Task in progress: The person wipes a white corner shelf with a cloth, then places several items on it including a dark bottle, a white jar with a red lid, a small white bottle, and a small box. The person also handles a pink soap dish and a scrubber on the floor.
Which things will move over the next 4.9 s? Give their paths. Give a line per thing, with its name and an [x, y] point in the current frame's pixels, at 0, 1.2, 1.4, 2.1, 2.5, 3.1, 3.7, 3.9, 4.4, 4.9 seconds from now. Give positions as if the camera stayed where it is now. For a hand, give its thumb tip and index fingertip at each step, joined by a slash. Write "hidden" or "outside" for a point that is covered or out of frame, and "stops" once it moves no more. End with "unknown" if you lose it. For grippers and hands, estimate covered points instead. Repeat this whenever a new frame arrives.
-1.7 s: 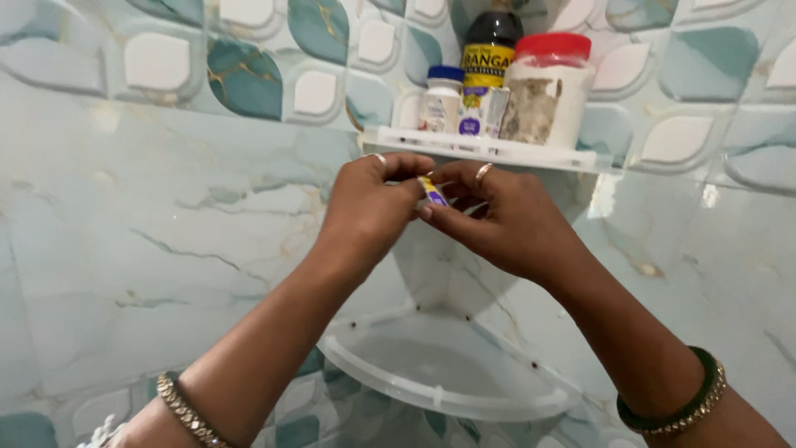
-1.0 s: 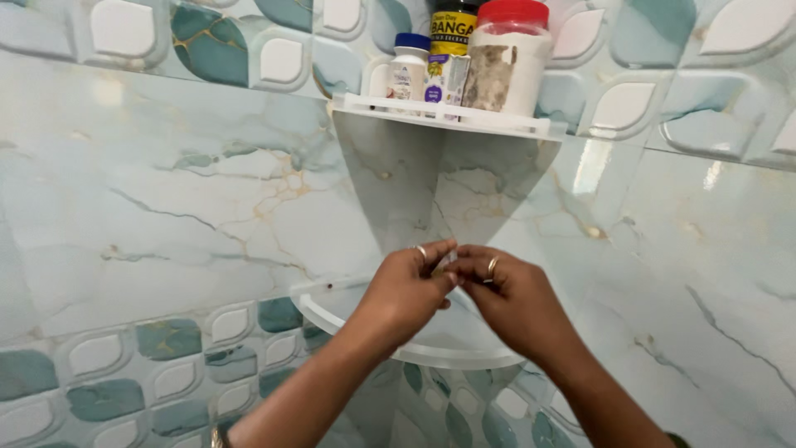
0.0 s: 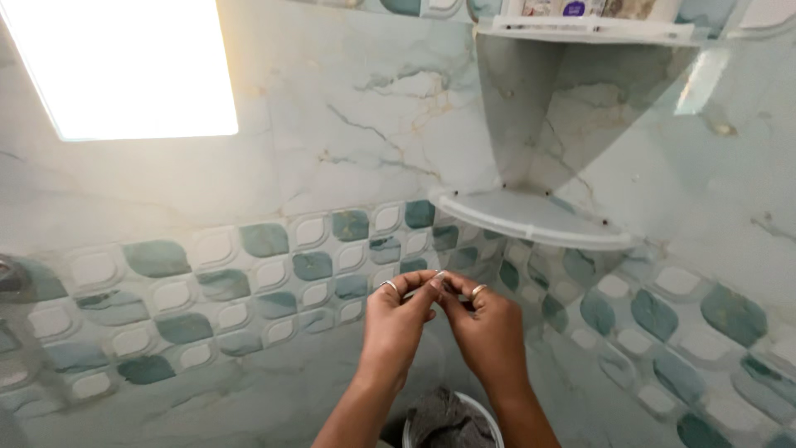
small purple and yellow sachet: [439, 275] outside outside hidden hidden hidden hidden hidden hidden hidden
left hand: [434, 282]/[439, 280] outside outside unknown
right hand: [440, 287]/[446, 274] outside outside outside outside outside outside outside outside outside

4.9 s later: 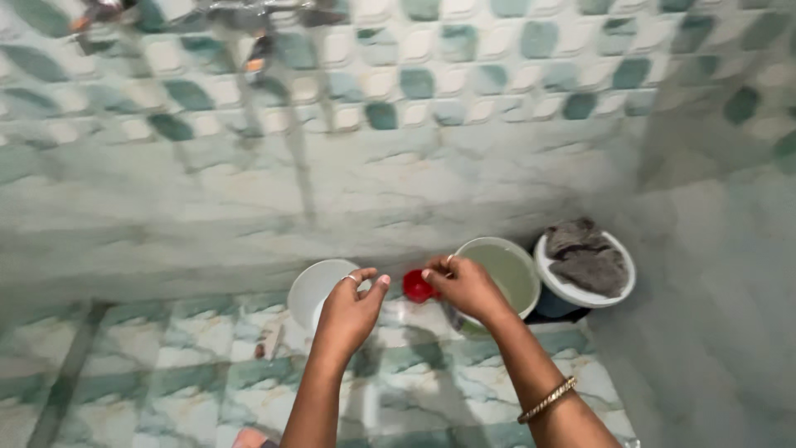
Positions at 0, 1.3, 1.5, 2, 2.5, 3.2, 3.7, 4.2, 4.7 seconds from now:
pink soap dish: [252, 439] [252, 439] [252, 439] [252, 439] [241, 316] [306, 301] [289, 280] [284, 276] [292, 270]
grey oval scrub brush: [296, 404] [296, 404] [296, 404] [296, 404] [311, 364] [360, 326] [357, 312] [383, 275] [401, 293]
small brown soap bar: hidden hidden [263, 400] [263, 400] [280, 362] [331, 328] [339, 322] stops
left hand: [384, 281]/[370, 275] [240, 370]/[247, 372] [248, 391]/[256, 393] [268, 404]/[277, 418] [278, 376]/[298, 390] [333, 332]/[352, 347] [320, 317]/[328, 333] [318, 305]/[326, 319] [320, 303]/[331, 311]
right hand: [427, 275]/[428, 271] [293, 347]/[301, 345] [302, 364]/[308, 362] [315, 370]/[318, 364] [329, 346]/[332, 343] [379, 313]/[380, 308] [352, 335]/[377, 303] [406, 270]/[393, 272] [404, 312]/[429, 291]

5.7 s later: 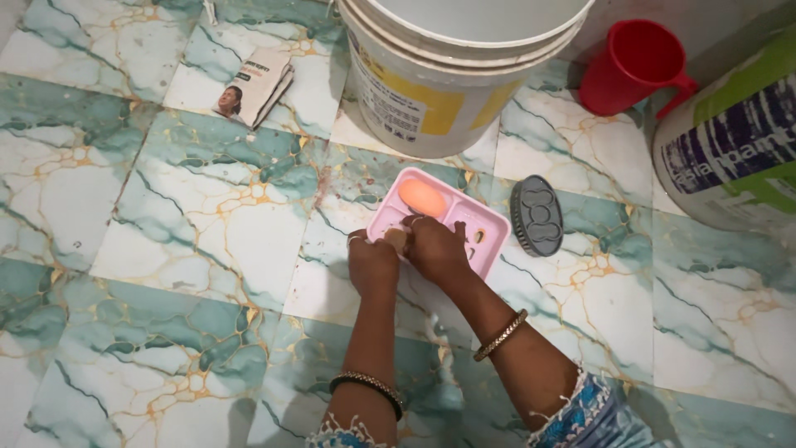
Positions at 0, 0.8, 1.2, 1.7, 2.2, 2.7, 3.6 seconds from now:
pink soap dish: [439, 227] [440, 229] [446, 225] [456, 233] [452, 249] stops
small brown soap bar: [396, 238] hidden hidden [415, 244] [431, 215] [420, 217] [421, 221]
left hand: [380, 239]/[365, 233] [399, 243]/[368, 243] [393, 239]/[375, 242] [409, 245]/[389, 259] [387, 257]/[384, 267] [390, 262]/[386, 266] [389, 267]/[384, 263]
right hand: [401, 244]/[404, 223] [400, 253]/[408, 237] [411, 254]/[417, 232] [410, 258]/[410, 242] [438, 231]/[445, 207] [426, 244]/[433, 215] [422, 249]/[429, 207]

